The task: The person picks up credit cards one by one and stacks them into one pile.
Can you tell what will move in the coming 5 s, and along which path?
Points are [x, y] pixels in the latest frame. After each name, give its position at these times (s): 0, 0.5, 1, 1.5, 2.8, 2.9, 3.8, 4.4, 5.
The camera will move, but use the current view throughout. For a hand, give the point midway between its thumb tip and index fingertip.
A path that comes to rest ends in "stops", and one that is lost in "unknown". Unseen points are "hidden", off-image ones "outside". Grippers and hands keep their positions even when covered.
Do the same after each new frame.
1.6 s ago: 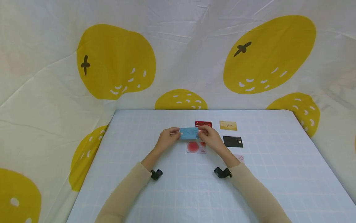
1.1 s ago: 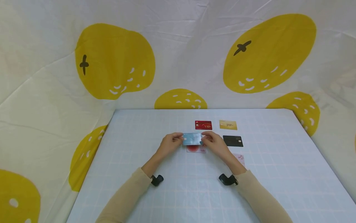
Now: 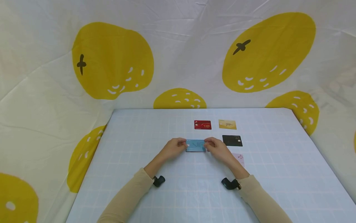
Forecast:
left hand: [187, 144] [187, 145] [188, 145] [187, 145] [195, 123] stops
right hand: [204, 144] [204, 144] [204, 144] [204, 144] [210, 124] stops

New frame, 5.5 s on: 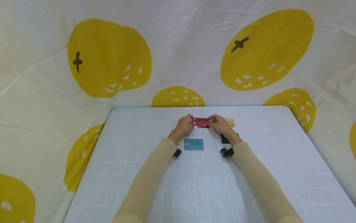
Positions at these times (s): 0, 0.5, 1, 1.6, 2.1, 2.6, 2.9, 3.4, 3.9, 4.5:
dark red VIP card: [201, 123] [200, 123] [199, 123] [196, 125] [194, 132] [193, 139] [193, 142] stops
left hand: [193, 122] [191, 121] [189, 120] [186, 122] [183, 129] [182, 137] [183, 138] [184, 140] stops
right hand: [208, 121] [208, 120] [207, 120] [205, 121] [204, 129] [203, 137] [202, 139] stops

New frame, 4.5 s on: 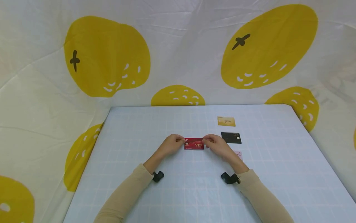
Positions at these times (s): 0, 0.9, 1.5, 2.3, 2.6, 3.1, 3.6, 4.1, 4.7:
left hand: [184, 141] [184, 140] [194, 129] [214, 118] [217, 117] [218, 119] stops
right hand: [203, 141] [203, 140] [210, 134] [230, 119] [235, 116] [234, 120] stops

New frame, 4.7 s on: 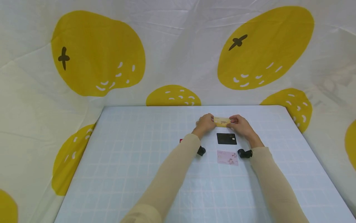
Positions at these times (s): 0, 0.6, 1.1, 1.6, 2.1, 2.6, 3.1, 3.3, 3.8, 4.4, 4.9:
gold VIP card: [222, 122] [221, 122] [215, 121] [207, 121] [197, 125] [191, 131] [188, 138] [188, 140] [187, 143] [186, 146] [186, 146]
left hand: [214, 122] [213, 119] [207, 117] [198, 116] [189, 121] [182, 128] [179, 134] [178, 136] [178, 140] stops
right hand: [229, 122] [230, 119] [225, 117] [217, 116] [209, 120] [203, 127] [199, 134] [198, 136] [198, 141] stops

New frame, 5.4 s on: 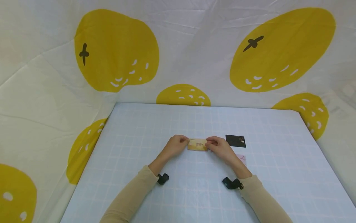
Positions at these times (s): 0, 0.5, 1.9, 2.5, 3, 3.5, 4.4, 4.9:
left hand: [188, 141] [188, 141] [213, 137] [230, 138] [231, 138] [228, 139] stops
right hand: [206, 143] [206, 143] [227, 139] [243, 136] [246, 136] [244, 139] stops

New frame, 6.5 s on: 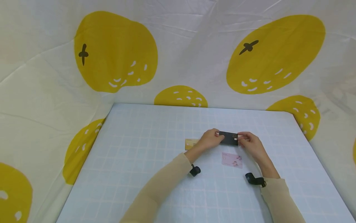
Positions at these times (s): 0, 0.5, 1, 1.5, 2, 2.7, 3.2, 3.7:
black card: [229, 138] [219, 137] [207, 138] [198, 140] [194, 143] stops
left hand: [222, 134] [212, 134] [199, 134] [190, 136] [186, 139] stops
right hand: [240, 136] [231, 135] [218, 136] [209, 138] [205, 141] stops

